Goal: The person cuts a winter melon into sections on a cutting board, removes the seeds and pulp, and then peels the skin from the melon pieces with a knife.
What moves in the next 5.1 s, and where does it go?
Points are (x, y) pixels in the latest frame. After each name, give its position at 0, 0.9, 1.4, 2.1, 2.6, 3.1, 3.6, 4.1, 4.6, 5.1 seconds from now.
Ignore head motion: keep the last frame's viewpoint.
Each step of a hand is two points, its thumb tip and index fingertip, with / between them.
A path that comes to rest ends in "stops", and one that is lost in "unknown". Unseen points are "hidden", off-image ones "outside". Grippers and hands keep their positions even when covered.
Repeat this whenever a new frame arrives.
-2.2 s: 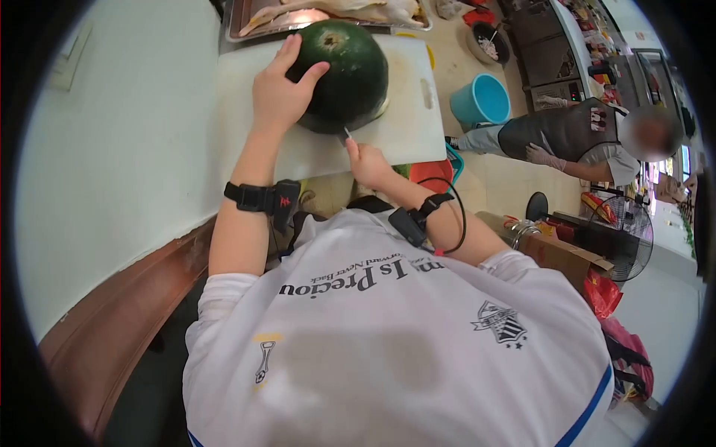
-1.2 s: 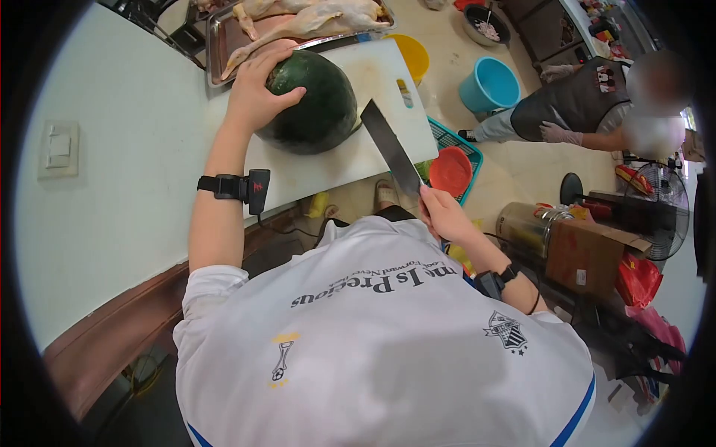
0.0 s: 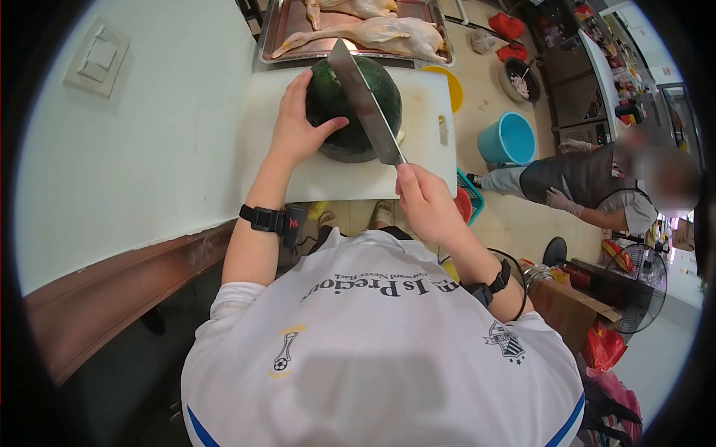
large kitchen knife with black handle: (370, 110) (346, 82) (345, 81) (372, 174) (380, 189) (420, 124) (397, 97) (417, 57) (391, 99) (383, 67)
right hand: (402, 166)/(403, 193) (361, 116)/(374, 153) (362, 110)/(373, 146) (373, 174)/(389, 208) (399, 214)/(400, 238) (379, 156)/(405, 157) (374, 144)/(402, 131) (385, 103)/(413, 99) (351, 156)/(383, 145) (368, 138)/(392, 112)

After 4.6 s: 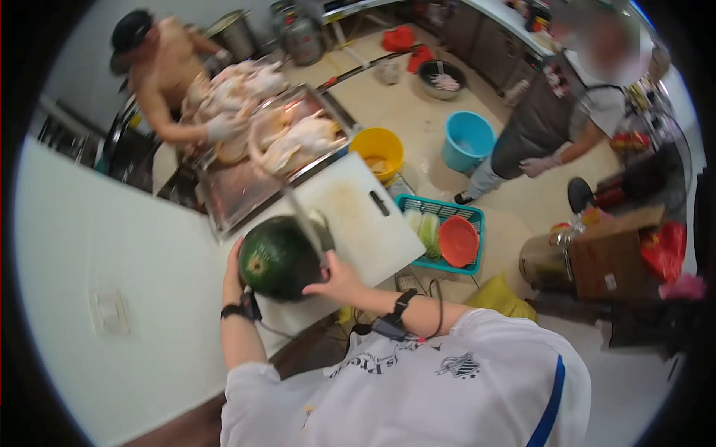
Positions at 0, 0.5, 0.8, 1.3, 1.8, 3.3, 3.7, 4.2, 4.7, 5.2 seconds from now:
dark green winter melon: (282, 258) (289, 259) (302, 264) (298, 260) (289, 254) (287, 261) (291, 260) (295, 262) (300, 258) (310, 253)
large kitchen knife with black handle: (307, 228) (281, 212) (300, 187) (330, 222) (290, 203) (302, 294) (319, 306) (328, 280) (337, 287) (339, 277)
left hand: (238, 236)/(255, 237) (236, 251)/(256, 242) (252, 276)/(266, 261) (275, 277)/(265, 242) (274, 269)/(255, 241) (270, 242)/(255, 222) (270, 240)/(255, 223) (270, 243)/(255, 225) (271, 242)/(255, 224) (299, 248)/(266, 224)
right hand: (304, 292)/(326, 266) (306, 274)/(313, 239) (296, 233)/(310, 201) (329, 296)/(347, 267) (329, 272)/(328, 232) (326, 334)/(330, 350) (332, 333)/(340, 348) (327, 289)/(337, 309) (350, 311)/(360, 330) (365, 296)/(375, 316)

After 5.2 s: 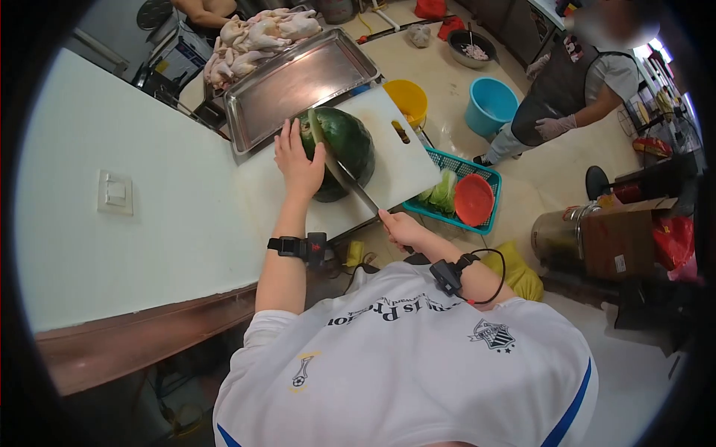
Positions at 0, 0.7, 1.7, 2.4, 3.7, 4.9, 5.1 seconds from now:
dark green winter melon: (333, 152) (307, 160) (317, 157) stops
large kitchen knife with black handle: (357, 188) (375, 191) (411, 201) (440, 194) (438, 185) (428, 186) (430, 183)
left hand: (323, 146)/(296, 120) (299, 162)/(272, 130) (303, 153)/(272, 131) (302, 155)/(270, 132) (303, 151)/(270, 135) (302, 153)/(273, 133) (300, 156)/(272, 133)
right hand: (380, 209)/(387, 234) (400, 204)/(415, 226) (443, 212)/(458, 229) (465, 213)/(477, 231) (462, 206)/(471, 224) (452, 205)/(463, 223) (455, 205)/(465, 224)

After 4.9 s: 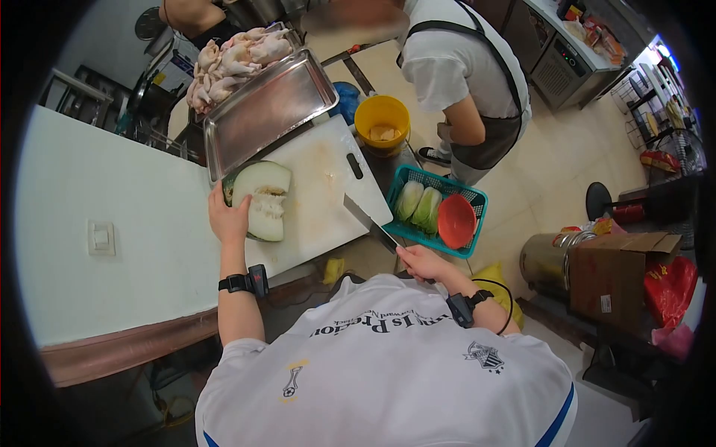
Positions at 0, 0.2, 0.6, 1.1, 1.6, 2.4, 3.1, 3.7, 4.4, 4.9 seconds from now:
dark green winter melon: (260, 199) (260, 199) (257, 201) (257, 205) (252, 202) (249, 203) (228, 198) (227, 198) (231, 201) (233, 203)
large kitchen knife with black handle: (373, 226) (373, 223) (383, 227) (371, 229) (340, 219) (348, 214) (313, 204) (320, 191) (336, 196) (342, 203)
left hand: (247, 197)/(220, 180) (246, 200)/(220, 181) (240, 205)/(217, 181) (239, 206)/(218, 185) (239, 207)/(219, 185) (236, 206)/(215, 189) (231, 205)/(206, 188) (232, 209)/(206, 189) (237, 219)/(207, 196) (241, 226)/(211, 203)
right hand: (397, 247)/(409, 265) (398, 247)/(410, 266) (407, 249)/(418, 269) (398, 251)/(410, 270) (369, 238)/(383, 256) (376, 232)/(388, 252) (330, 236)/(347, 246) (327, 212)/(337, 229) (350, 224)/(358, 242) (353, 230)/(358, 247)

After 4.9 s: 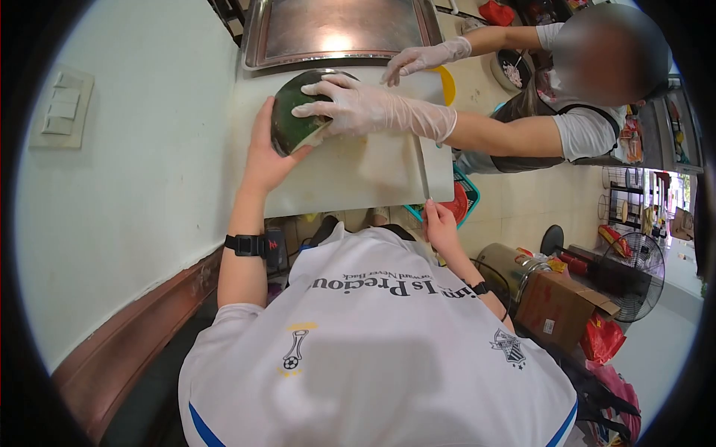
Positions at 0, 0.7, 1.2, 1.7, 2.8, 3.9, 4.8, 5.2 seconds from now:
dark green winter melon: (311, 112) (340, 149) (351, 134) (348, 132) (363, 128) (335, 134) (326, 136) (323, 137)
large kitchen knife with black handle: (424, 168) (437, 174) (446, 183) (433, 186) (458, 182) (377, 106) (362, 102) (363, 98)
left hand: (309, 148)/(274, 97) (347, 221)/(340, 162) (327, 152)/(308, 97) (326, 154)/(304, 100) (348, 176)/(311, 118) (339, 117)/(332, 92) unknown
right hand: (427, 200)/(423, 218) (437, 216)/(433, 234) (448, 226)/(440, 243) (439, 223)/(435, 241) (465, 219)/(460, 238) (392, 149)/(377, 177) (376, 122)/(372, 154) (387, 113)/(383, 143)

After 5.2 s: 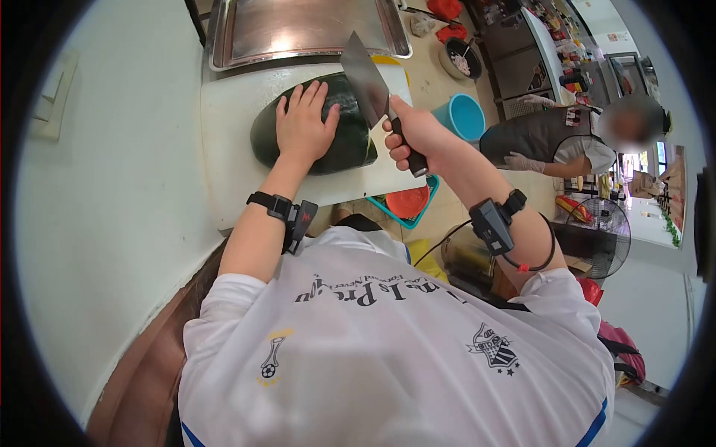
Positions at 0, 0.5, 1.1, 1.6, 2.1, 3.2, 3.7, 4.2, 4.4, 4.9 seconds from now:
dark green winter melon: (314, 124) (319, 122) (318, 121) (319, 119) (318, 120) (325, 122) (324, 119) (320, 118) (323, 121) (332, 124)
large kitchen knife with black handle: (369, 83) (364, 81) (372, 119) (373, 116) (367, 96) (374, 171) (368, 105) (358, 80) (355, 91) (355, 111)
right hand: (393, 97)/(390, 126) (376, 115)/(372, 148) (389, 164)/(381, 196) (392, 161)/(384, 194) (378, 132)/(374, 166) (391, 192)/(390, 221) (380, 146)/(373, 175) (371, 93)/(369, 125) (363, 103)/(362, 139) (365, 133)/(359, 172)

